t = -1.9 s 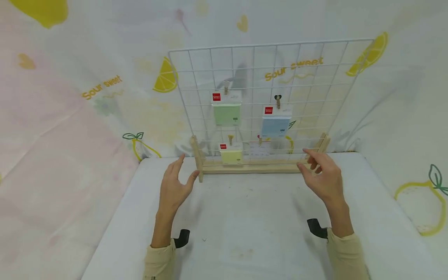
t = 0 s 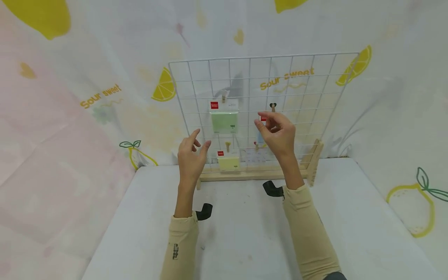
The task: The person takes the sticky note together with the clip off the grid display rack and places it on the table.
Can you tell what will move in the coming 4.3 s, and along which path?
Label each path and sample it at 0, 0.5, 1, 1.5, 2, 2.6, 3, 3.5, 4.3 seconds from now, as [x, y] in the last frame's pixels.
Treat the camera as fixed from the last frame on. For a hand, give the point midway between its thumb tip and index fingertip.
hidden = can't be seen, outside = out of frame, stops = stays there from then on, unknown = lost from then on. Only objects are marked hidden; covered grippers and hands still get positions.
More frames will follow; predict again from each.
left hand: [200, 135] [202, 131] [203, 129] [205, 126] [207, 124] [209, 124] [212, 124] [213, 127] [210, 128]
right hand: [254, 118] [247, 113] [242, 105] [233, 96] [223, 92] stops

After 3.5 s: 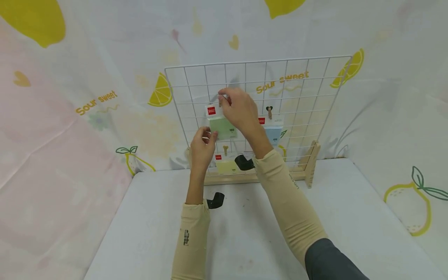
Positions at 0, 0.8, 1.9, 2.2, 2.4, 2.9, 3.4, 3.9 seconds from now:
green sticky note pack: [221, 123] [220, 125] [217, 129] [215, 130] [216, 132] [213, 137] [207, 141] [203, 144]
wooden clip with white ornament: [221, 100] [220, 102] [231, 102] [236, 108] [236, 111] [239, 121] [245, 129] [255, 136]
left hand: [210, 131] [208, 132] [203, 134] [202, 136] [202, 137] [199, 142] [194, 146] [189, 150]
right hand: [215, 95] [216, 96] [228, 96] [232, 102] [233, 105] [235, 117] [242, 127] [251, 134]

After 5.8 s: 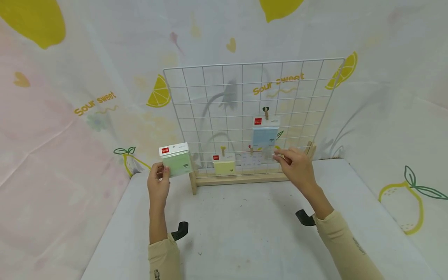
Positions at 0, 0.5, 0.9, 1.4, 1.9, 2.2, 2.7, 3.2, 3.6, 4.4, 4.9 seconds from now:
green sticky note pack: [176, 160] [171, 164] [170, 167] [171, 170] [172, 175] [174, 178] [175, 183] [175, 186] [175, 188] [176, 191] [176, 194]
wooden clip with white ornament: [274, 156] [279, 160] [282, 165] [289, 171] [293, 177] [296, 180] [302, 184] [306, 190] [308, 193] [310, 197] [311, 198]
left hand: [163, 167] [158, 171] [157, 174] [157, 177] [157, 182] [159, 184] [161, 189] [161, 191] [160, 192] [161, 195] [160, 198]
right hand: [271, 156] [276, 161] [279, 165] [286, 171] [291, 176] [294, 178] [300, 183] [304, 188] [307, 192] [309, 196] [313, 197]

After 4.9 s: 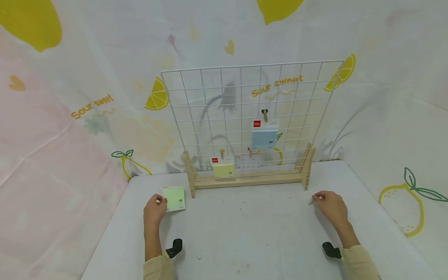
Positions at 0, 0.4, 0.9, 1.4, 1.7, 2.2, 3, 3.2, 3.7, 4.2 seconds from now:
left hand: [159, 201] [160, 205] [160, 209] [159, 209] [162, 205] [173, 197] [193, 184] [199, 182] [209, 176] [216, 169]
right hand: [313, 199] [315, 200] [315, 202] [314, 198] [313, 193] [312, 187] [307, 180] [304, 177] [298, 172] [294, 165]

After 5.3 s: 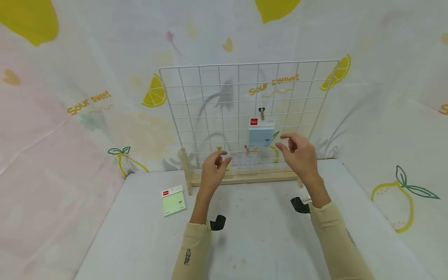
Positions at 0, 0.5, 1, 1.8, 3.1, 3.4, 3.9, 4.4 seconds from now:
left hand: [226, 157] [230, 153] [234, 152] [242, 150] [247, 145] [247, 143] [250, 143] [251, 143]
right hand: [276, 142] [271, 136] [268, 130] [264, 119] [259, 109] stops

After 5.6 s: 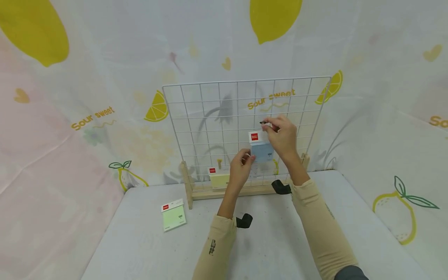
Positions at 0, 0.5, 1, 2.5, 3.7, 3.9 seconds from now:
blue sticky note pack: [262, 147] [261, 151] [255, 155] [239, 164] [224, 173] [220, 174]
wooden clip with black ornament: [264, 124] [268, 129] [269, 136] [275, 152] [286, 165] [288, 166]
left hand: [251, 154] [249, 158] [244, 162] [228, 170] [211, 178] [208, 179]
right hand: [259, 124] [264, 128] [265, 135] [272, 152] [283, 166] [285, 166]

